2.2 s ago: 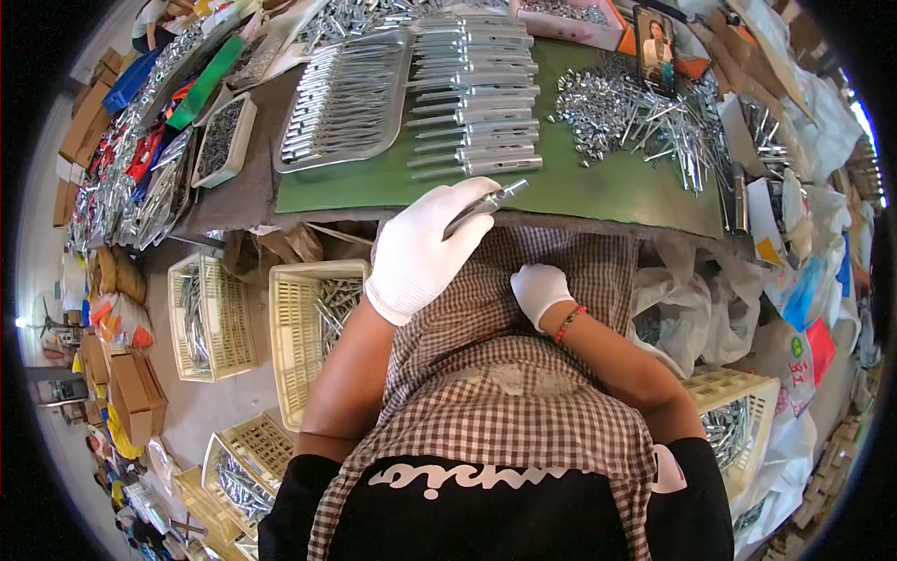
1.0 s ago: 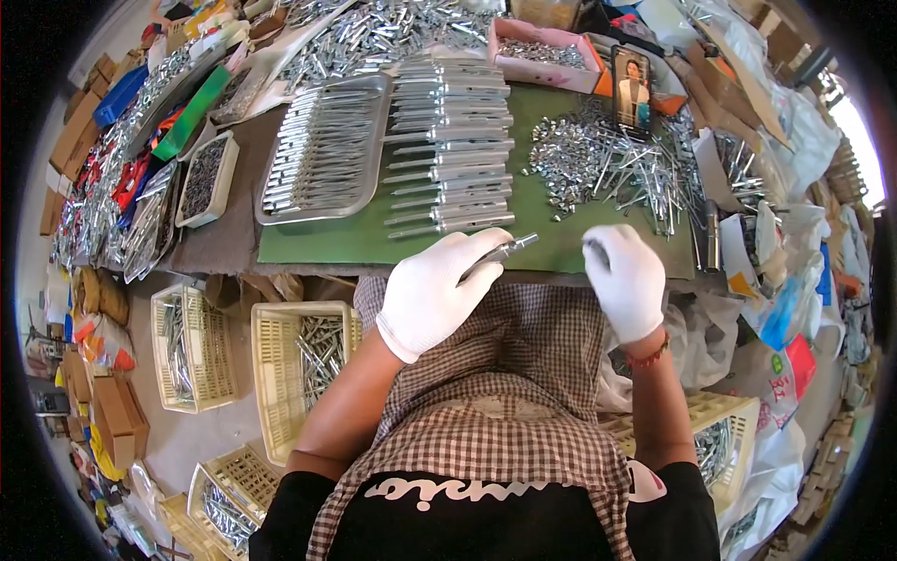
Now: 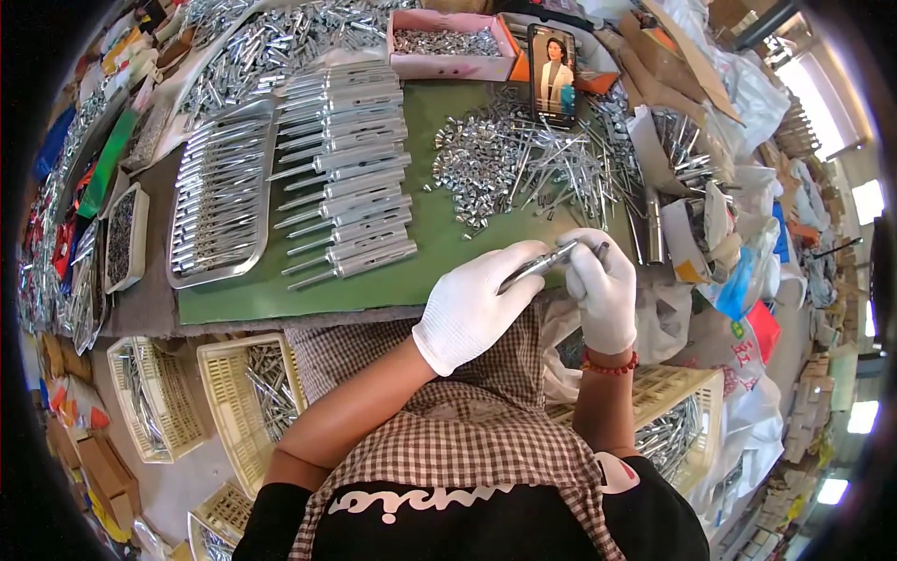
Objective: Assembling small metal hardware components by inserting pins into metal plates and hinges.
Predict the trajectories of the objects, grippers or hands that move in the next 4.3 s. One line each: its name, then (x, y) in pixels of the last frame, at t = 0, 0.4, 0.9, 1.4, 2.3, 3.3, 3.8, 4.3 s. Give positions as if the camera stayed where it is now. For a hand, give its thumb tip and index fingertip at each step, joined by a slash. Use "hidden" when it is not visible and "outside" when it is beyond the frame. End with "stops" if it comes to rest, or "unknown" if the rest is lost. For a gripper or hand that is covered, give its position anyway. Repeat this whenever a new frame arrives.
metal hinge tube with protruding rod: (530, 268) (529, 269) (531, 273) (437, 260) stops
long metal pin with sleeve: (565, 251) (564, 252) (565, 255) (563, 194) (534, 198) (543, 231) (543, 228) (551, 222)
thin metal pick tool: (634, 234) (634, 234) (634, 234) (634, 234) hidden (583, 231) (574, 233) hidden
small metal driver tool: (600, 251) (601, 251) (600, 253) hidden hidden (633, 271) (607, 268) hidden
left hand: (533, 283)/(537, 251) (533, 284)/(537, 254) (533, 286)/(536, 257) (506, 251)/(516, 223) (534, 236)/(539, 219) (539, 231)/(534, 204) (542, 237)/(529, 203) (547, 241)/(530, 197)
right hand: (574, 247)/(561, 241) (572, 247)/(562, 244) (573, 246)/(562, 246) (611, 238)/(605, 227) (609, 197)/(618, 189) (614, 241)/(625, 234) (593, 239)/(604, 232) (610, 211)/(622, 194)

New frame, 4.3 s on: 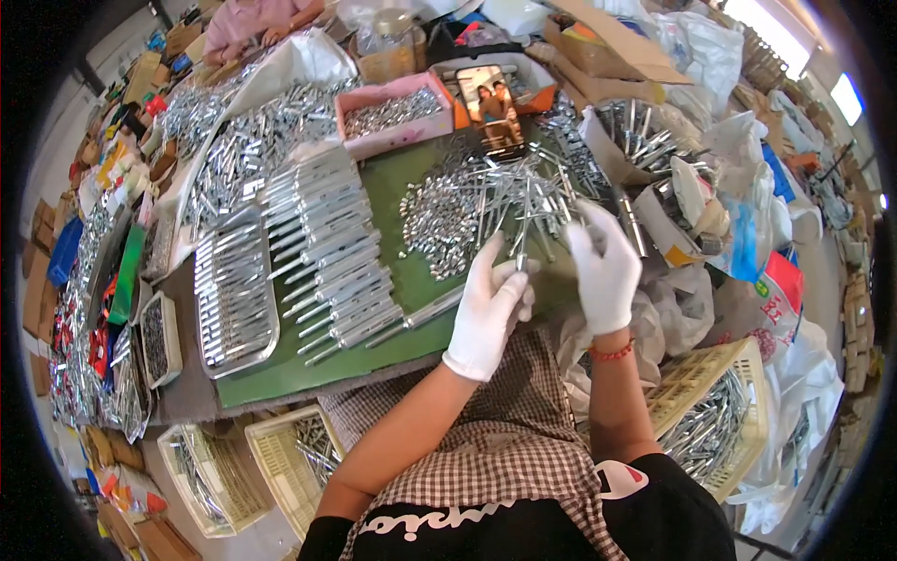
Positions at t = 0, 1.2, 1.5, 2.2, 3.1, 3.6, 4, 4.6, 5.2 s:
metal hinge tube with protruding rod: (429, 311) (429, 311) (429, 311) (429, 311) (393, 328) (321, 409) (312, 426) (343, 390) (438, 361)
long metal pin with sleeve: (521, 254) (615, 269) (602, 275) (541, 224) hidden hidden hidden hidden hidden
long metal pin with sleeve: hidden hidden hidden hidden hidden hidden hidden (275, 262) (484, 302)
left hand: (519, 273)/(499, 235) (600, 325)/(629, 296) (588, 300)/(607, 278) (546, 207)/(541, 188) (401, 341)/(378, 324) (331, 419)/(324, 405) (318, 436)/(314, 422) (350, 404)/(347, 383) (445, 378)/(434, 352)
right hand: (571, 227)/(581, 205) (733, 284)/(728, 276) (760, 283)/(760, 279) (732, 233)/(728, 214) (551, 200)/(538, 178) (232, 289)/(236, 281) (216, 275)/(220, 271) (283, 299)/(282, 268) (470, 326)/(471, 298)

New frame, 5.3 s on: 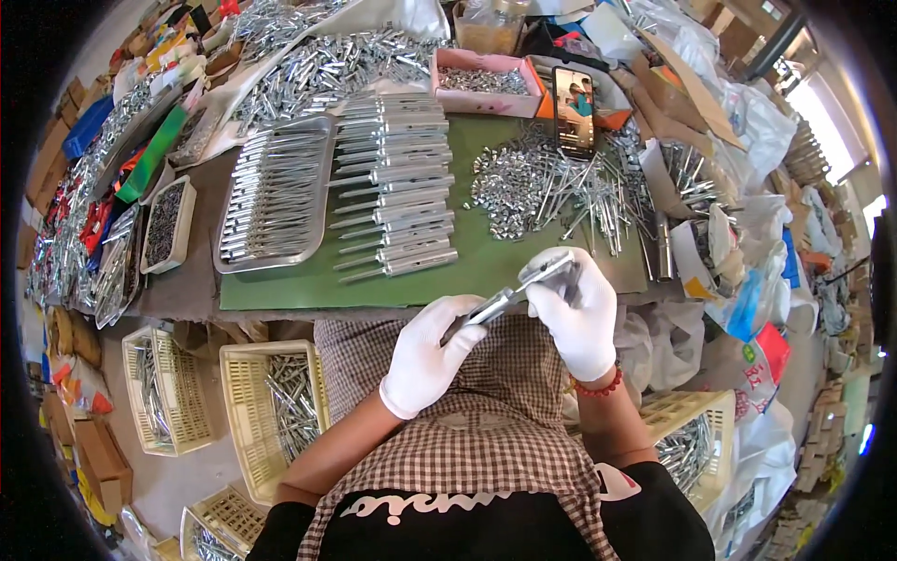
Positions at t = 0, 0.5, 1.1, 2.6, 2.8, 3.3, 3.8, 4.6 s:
metal hinge tube with protruding rod: (485, 310) (491, 316) (474, 328) (459, 295) (458, 298) (453, 288) (458, 292) (460, 292)
long metal pin with sleeve: (544, 273) (516, 302) (505, 318) (503, 283) stops
small metal driver tool: hidden (552, 298) (553, 321) (537, 243) (537, 250) (517, 278) (537, 261) (565, 238)
left hand: (484, 330)/(478, 304) (499, 334)/(493, 308) (488, 349)/(490, 307) (470, 297)/(482, 285) (470, 298)/(480, 286) (475, 293)/(483, 280) stops
right hand: (527, 288)/(533, 265) (512, 323)/(509, 274) (516, 326)/(508, 291) (529, 246)/(535, 238) (527, 254)/(534, 242) (507, 282)/(510, 272) (474, 377)/(465, 374) (553, 239)/(553, 232)

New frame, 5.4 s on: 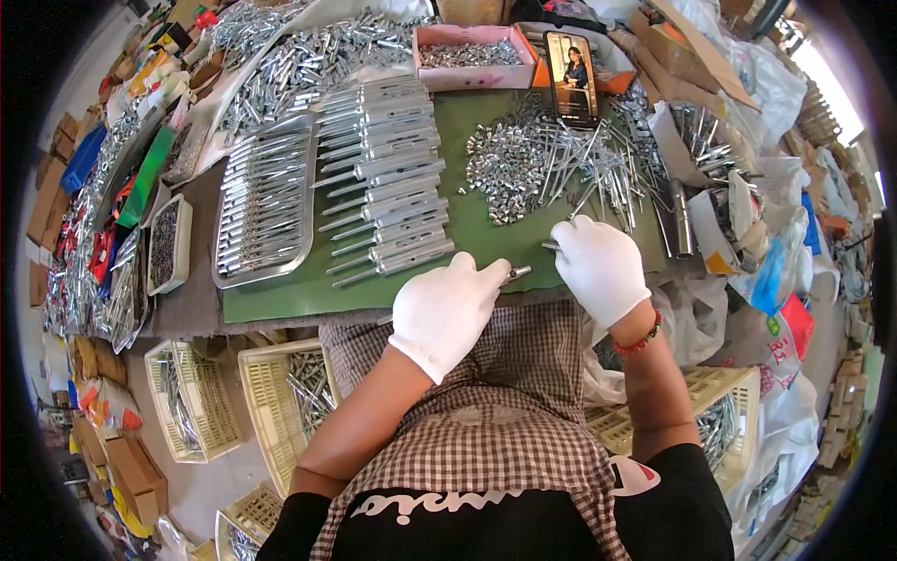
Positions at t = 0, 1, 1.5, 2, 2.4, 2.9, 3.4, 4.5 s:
metal hinge tube with protruding rod: (469, 289) (464, 291) (463, 291) (462, 289) (430, 307) hidden hidden hidden
metal hinge tube with protruding rod: (406, 261) (406, 261) (406, 261) (406, 261) (406, 261) (403, 260) (415, 277) (455, 289)
long metal pin with sleeve: (519, 272) hidden hidden hidden (479, 287) hidden hidden hidden
small metal driver tool: (555, 247) (533, 277) (540, 266) (533, 253) (564, 241) (546, 245) (523, 247) (523, 272)
left hand: (488, 290)/(494, 274) (489, 290)/(497, 273) (494, 292)/(501, 267) (494, 291)/(493, 277) (464, 308)/(451, 297) (410, 295)/(407, 265) (431, 283)/(426, 265) (469, 306)/(471, 272)
right hand: (558, 249)/(561, 239) (520, 279)/(522, 273) (525, 268)/(534, 261) (554, 211)/(525, 252) (602, 202)/(569, 238) (549, 212)/(529, 230) (525, 223)/(500, 218) (505, 273)/(505, 289)

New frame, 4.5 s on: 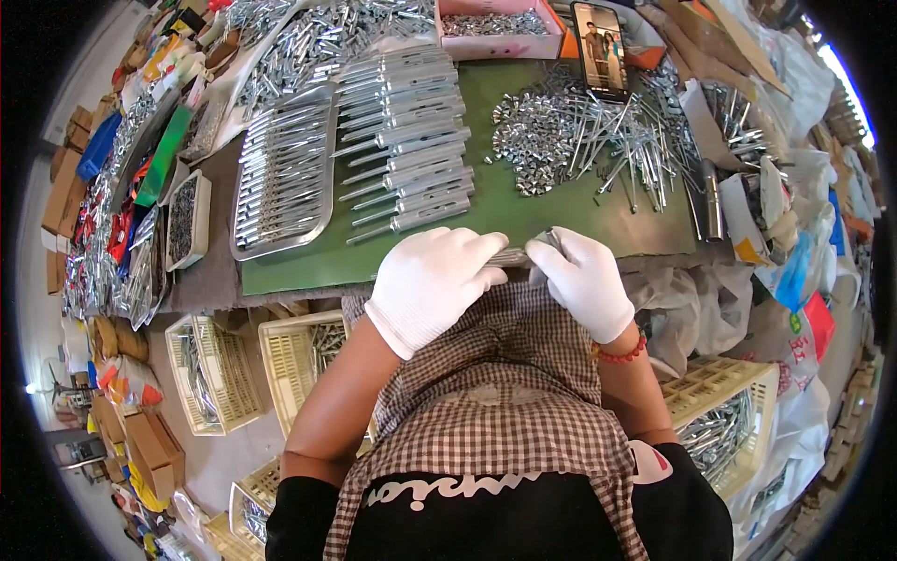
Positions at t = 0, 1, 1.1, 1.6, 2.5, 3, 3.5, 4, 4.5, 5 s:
small metal driver tool: (551, 245) (541, 146) (540, 137) (525, 124) (543, 252) (512, 168) (528, 185) (545, 249) (539, 249) (561, 208)
right hand: (532, 246)/(532, 262) (548, 159)/(546, 153) (535, 141)/(538, 137) (525, 130)/(532, 127) (531, 255)/(532, 243) (503, 174)/(507, 164) (526, 188)/(530, 181) (538, 250)/(530, 235) (531, 250)/(529, 239) (594, 165)/(551, 198)

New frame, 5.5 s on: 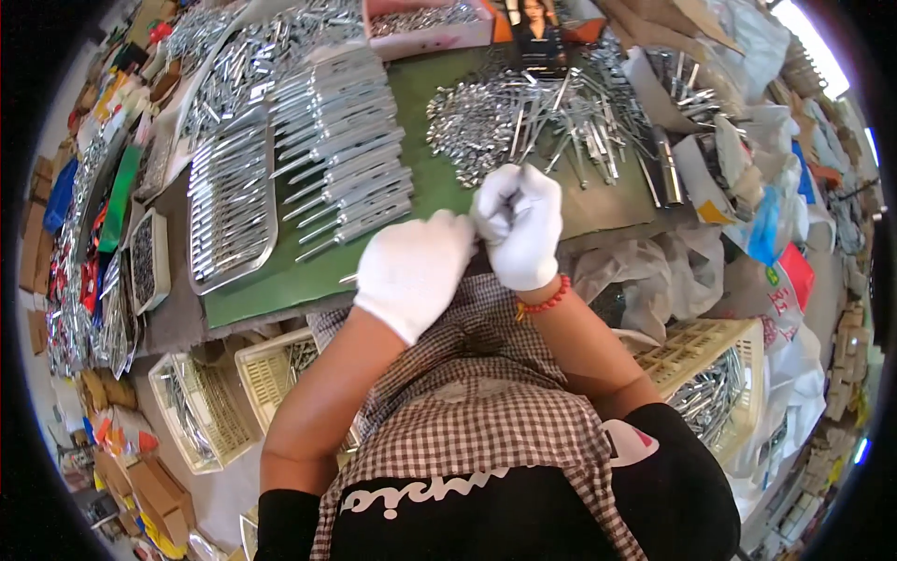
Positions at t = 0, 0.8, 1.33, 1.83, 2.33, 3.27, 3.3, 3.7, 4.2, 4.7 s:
left hand: (463, 250)/(450, 243) (318, 340)/(314, 323) (409, 242)/(421, 221) (416, 241)/(424, 218) (419, 242)/(427, 216) unknown
right hand: (533, 166)/(498, 208) (632, 147)/(644, 154) (647, 175)/(655, 180) (652, 179)/(660, 176) (645, 173)/(660, 178) (659, 208)/(663, 205) (659, 207)/(664, 203) (650, 163)/(661, 165) (562, 163)/(573, 163) (558, 145)/(546, 135)

